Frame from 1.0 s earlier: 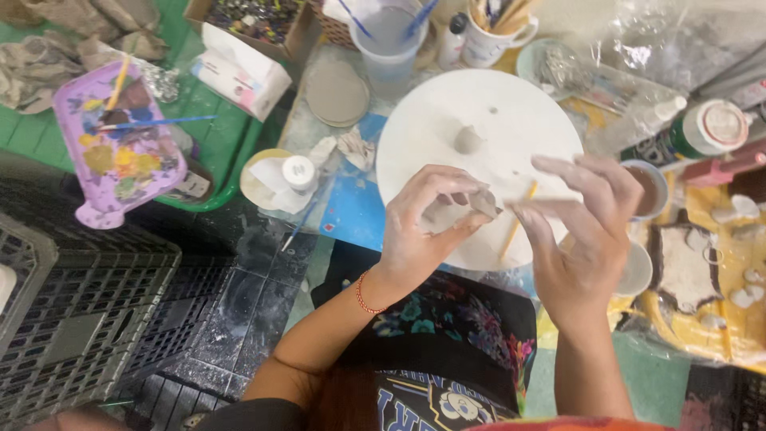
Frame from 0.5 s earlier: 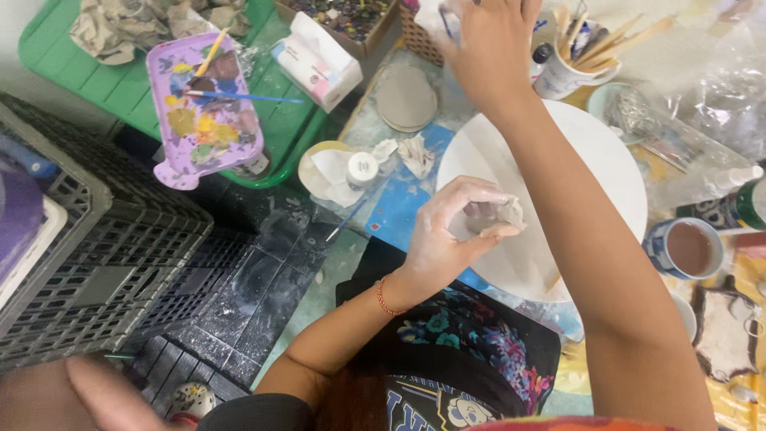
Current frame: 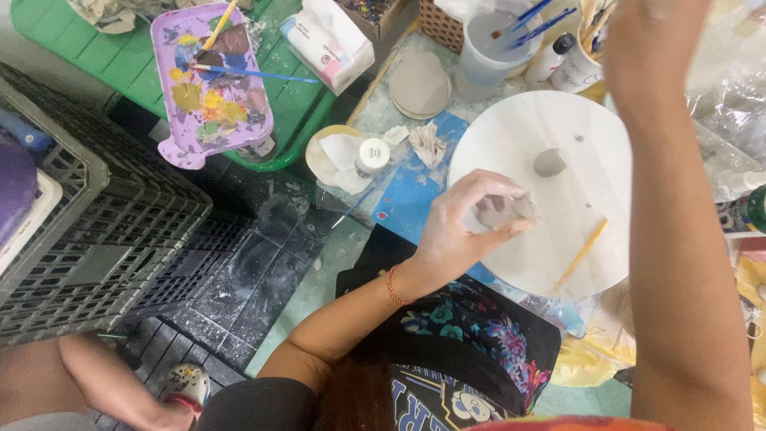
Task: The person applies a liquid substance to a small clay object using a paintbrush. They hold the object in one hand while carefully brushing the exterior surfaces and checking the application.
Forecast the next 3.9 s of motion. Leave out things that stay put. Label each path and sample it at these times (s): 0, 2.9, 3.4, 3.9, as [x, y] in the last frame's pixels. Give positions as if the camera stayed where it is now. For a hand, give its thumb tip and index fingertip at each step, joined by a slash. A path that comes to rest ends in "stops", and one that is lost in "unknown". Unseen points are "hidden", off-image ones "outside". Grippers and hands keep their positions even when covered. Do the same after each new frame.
small grey clay piece: [522, 210] [501, 190] stops
blue-handled flat paintbrush: [539, 30] hidden hidden [535, 7]
left hand: [523, 228]/[517, 194] [503, 214]/[499, 179] stops

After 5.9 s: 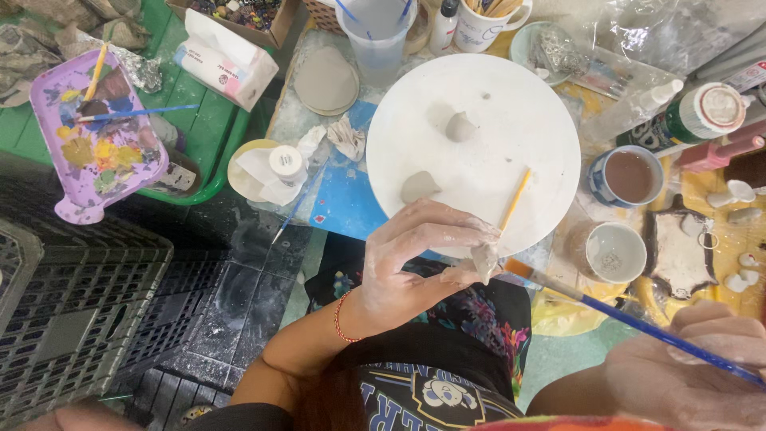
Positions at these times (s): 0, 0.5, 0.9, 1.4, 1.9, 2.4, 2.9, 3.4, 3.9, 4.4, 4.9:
small grey clay piece: [485, 260] [484, 260] [485, 254] [493, 246] [494, 243] [496, 241] [496, 239] [497, 237] [498, 236] [497, 236] [506, 240]
blue-handled flat paintbrush: [631, 321] [616, 332] [610, 343] [589, 351] [565, 343] [558, 336] [551, 334] [564, 341] [565, 342] [580, 342] [604, 350]
left hand: [481, 276]/[473, 239] [490, 270]/[469, 236] [489, 266]/[467, 236] [484, 257]/[468, 227] [495, 256]/[471, 226] [494, 252]/[470, 224] [494, 255]/[468, 223] [501, 255]/[474, 223] [500, 252]/[475, 219] [499, 251]/[481, 221] [502, 250]/[490, 223]
right hand: [758, 398]/[709, 347] [751, 412]/[695, 374] [724, 418]/[693, 388] [678, 417]/[676, 397] [645, 400]/[633, 375] [628, 394]/[626, 378] [600, 394]/[615, 380] [623, 397]/[625, 377] [608, 411]/[612, 386] [642, 404]/[632, 380] [680, 426]/[644, 387]

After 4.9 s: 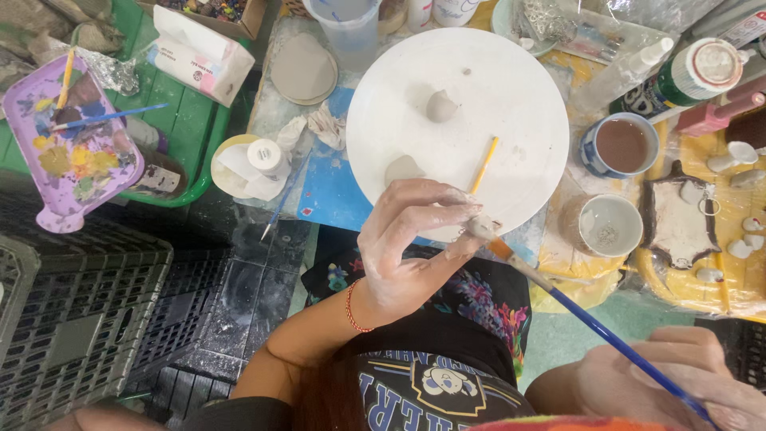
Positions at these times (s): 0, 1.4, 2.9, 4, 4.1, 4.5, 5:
small grey clay piece: [481, 226] [485, 235] [492, 241] stops
blue-handled flat paintbrush: [601, 332] [593, 325] [623, 335] [619, 337] [623, 337] [617, 335] [630, 335]
left hand: [480, 237]/[462, 211] [483, 242]/[466, 219] [489, 254]/[487, 220] [490, 254]/[492, 224] [491, 255]/[491, 224] [489, 254]/[493, 226] [484, 251]/[493, 224]
right hand: [679, 407]/[644, 367] [661, 400]/[651, 370] [693, 425]/[661, 378] [692, 425]/[649, 374] [685, 412]/[648, 373] [686, 418]/[652, 375] [698, 416]/[659, 367]

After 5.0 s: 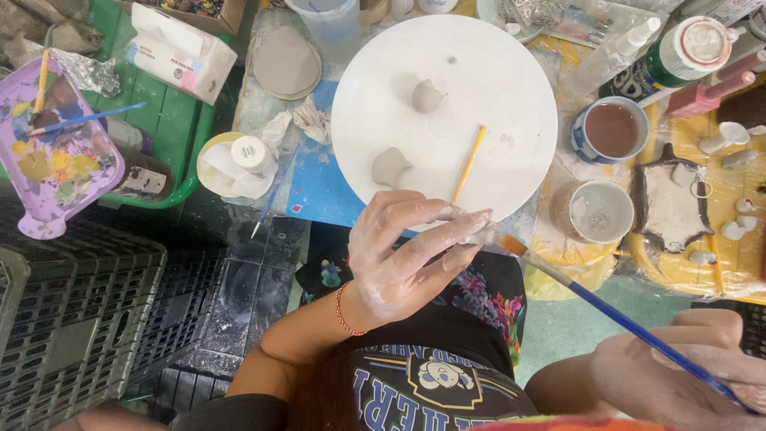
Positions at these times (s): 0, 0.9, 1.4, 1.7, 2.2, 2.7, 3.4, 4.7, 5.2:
small grey clay piece: [481, 233] [481, 235] [483, 235] [484, 236] [489, 237] [489, 245] [501, 272] [504, 273] [507, 261]
blue-handled flat paintbrush: [622, 323] [630, 319] [629, 316] [630, 317] [636, 328] [634, 314] [623, 286] [642, 314] [654, 325]
left hand: [471, 243]/[477, 216] [475, 249]/[477, 216] [478, 247]/[479, 217] [480, 249]/[480, 220] [479, 250]/[481, 218] [488, 256]/[479, 222] [493, 285]/[500, 247] [493, 294]/[503, 248] [494, 281]/[506, 239]
right hand: [690, 402]/[652, 355] [697, 404]/[663, 351] [703, 408]/[671, 353] [708, 411]/[678, 354] [709, 419]/[682, 360] [748, 401]/[700, 344] outside/[704, 282] outside/[707, 341] outside/[721, 347]

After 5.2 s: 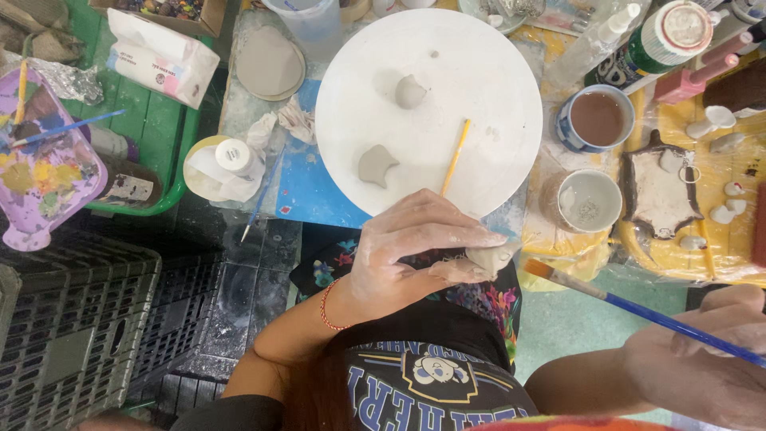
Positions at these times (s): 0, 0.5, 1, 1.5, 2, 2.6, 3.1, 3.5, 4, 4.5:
small grey clay piece: [491, 257] [491, 252] [483, 241] [481, 237] [476, 224] [470, 257] [466, 271] [468, 273] stops
blue-handled flat paintbrush: [646, 314] [623, 336] [596, 343] [605, 335] [638, 339] [643, 337] [612, 320] [605, 308] [625, 311] [629, 308]
left hand: [479, 278]/[488, 235] [490, 268]/[483, 235] [481, 252]/[465, 236] [479, 246]/[459, 231] [473, 256]/[470, 204] [474, 294]/[479, 250] [473, 302]/[469, 257] [470, 293]/[464, 258] [461, 289]/[459, 257] [479, 302]/[470, 259]
right hand: outside/[713, 333] outside/[686, 374] [665, 383]/[643, 377] [682, 399]/[649, 363] [744, 420]/[704, 366] [741, 404]/[700, 350] [750, 391]/[708, 328] [743, 369]/[716, 318] outside/[724, 323] outside/[719, 324]

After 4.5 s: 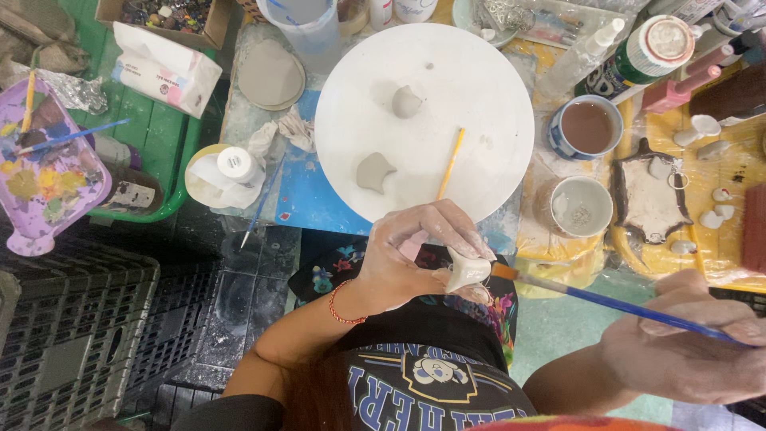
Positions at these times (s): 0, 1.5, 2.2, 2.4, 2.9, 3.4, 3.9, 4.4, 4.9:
small grey clay piece: [468, 271] [464, 275] [461, 282] [460, 280] [463, 281] [471, 286] [473, 288] [476, 282] [473, 280]
blue-handled flat paintbrush: [622, 306] [620, 317] [604, 327] [607, 317] [616, 311] [624, 313] [622, 310] [603, 300] [613, 314]
left hand: [474, 299]/[465, 256] [462, 288]/[459, 257] [461, 306]/[456, 263] [466, 300]/[456, 261] [468, 304]/[460, 265] [472, 298]/[470, 270] [471, 291]/[470, 268] [466, 286]/[479, 264] [470, 284]/[479, 260]
right hand: [765, 373]/[709, 320] [746, 384]/[713, 335] [701, 357]/[695, 325] [717, 364]/[706, 328] [731, 372]/[708, 322] [750, 373]/[721, 326] [749, 356]/[716, 313] [684, 310]/[724, 304] outside/[711, 320]

